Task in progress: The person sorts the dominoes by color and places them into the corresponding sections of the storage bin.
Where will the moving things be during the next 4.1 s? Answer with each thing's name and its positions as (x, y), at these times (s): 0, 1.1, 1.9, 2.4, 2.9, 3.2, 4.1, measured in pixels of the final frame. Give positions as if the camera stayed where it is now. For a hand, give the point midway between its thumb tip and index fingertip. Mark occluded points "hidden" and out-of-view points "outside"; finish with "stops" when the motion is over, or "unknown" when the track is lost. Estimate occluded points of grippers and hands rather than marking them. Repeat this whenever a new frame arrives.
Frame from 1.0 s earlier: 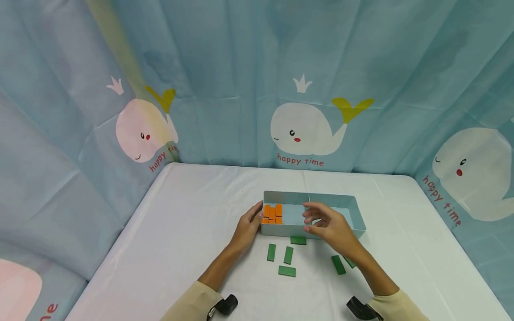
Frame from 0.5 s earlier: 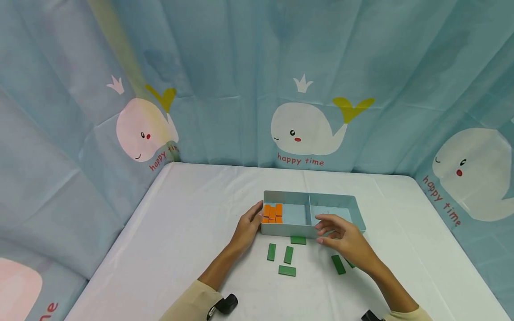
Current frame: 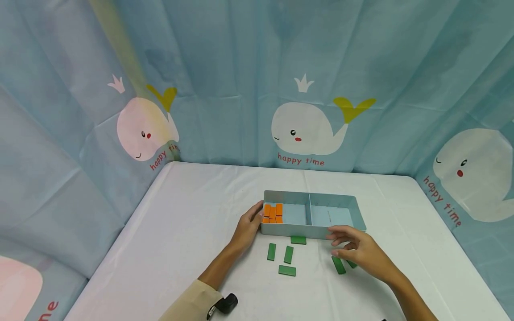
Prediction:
green domino: (352, 263) (352, 263) (350, 259) (345, 248) (344, 236) (343, 229) (330, 211)
right hand: (327, 242) (342, 259) (343, 258) (341, 246) (340, 233) (339, 227) (326, 209)

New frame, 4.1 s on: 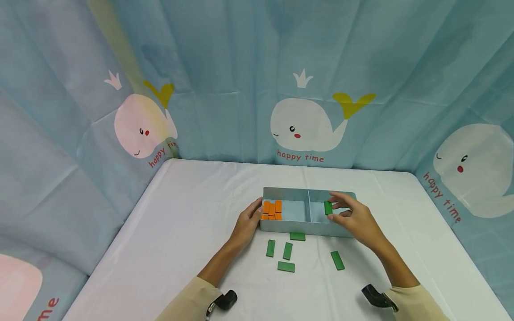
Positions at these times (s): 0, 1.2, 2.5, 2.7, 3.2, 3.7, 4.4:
green domino: (328, 208) (317, 209) (312, 210) stops
right hand: (325, 206) (313, 206) (315, 203) (316, 205) (324, 208) (336, 215) (334, 241)

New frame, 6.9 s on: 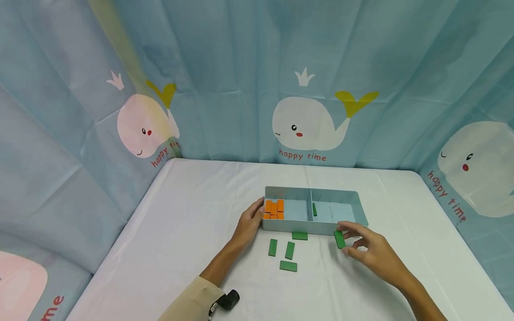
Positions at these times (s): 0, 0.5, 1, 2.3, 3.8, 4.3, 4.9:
green domino: (340, 239) (341, 226) (340, 218) (331, 206) (321, 209) stops
right hand: (337, 238) (339, 226) (338, 218) (328, 205) (319, 206) stops

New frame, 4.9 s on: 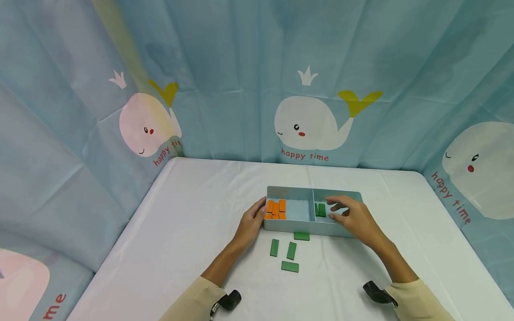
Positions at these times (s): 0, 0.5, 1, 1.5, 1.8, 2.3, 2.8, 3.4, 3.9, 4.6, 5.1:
green domino: (301, 236) (301, 236) (301, 236) (301, 236) (301, 236) (301, 237) (300, 244) (299, 246) (300, 250) (310, 241) (319, 231)
right hand: (324, 209) (326, 215) (324, 222) (314, 235) (306, 244) (301, 248) (300, 250) (295, 250) (294, 251) (306, 242) (316, 232)

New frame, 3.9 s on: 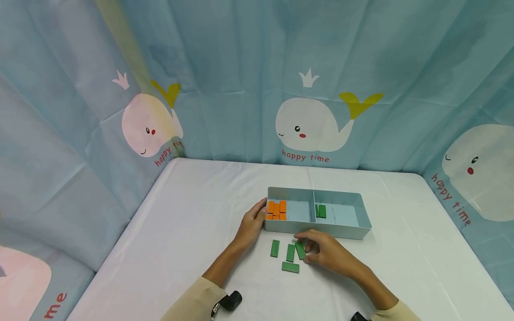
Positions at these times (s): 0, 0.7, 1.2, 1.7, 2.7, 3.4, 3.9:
green domino: (300, 251) (311, 241) (320, 232) (327, 222) (334, 210) stops
right hand: (295, 252) (306, 242) (317, 232) (324, 222) (331, 210) stops

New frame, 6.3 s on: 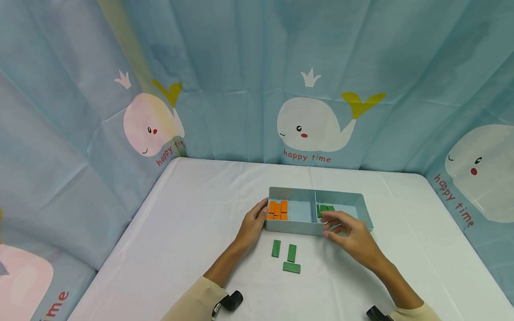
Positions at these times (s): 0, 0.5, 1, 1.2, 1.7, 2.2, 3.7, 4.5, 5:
green domino: (292, 253) (292, 253) (292, 253) (292, 253) (291, 252) (290, 253) (306, 243) (323, 226) (328, 214)
right hand: (319, 225) (308, 240) (297, 250) (295, 251) (290, 251) (285, 252) (303, 243) (321, 225) (325, 213)

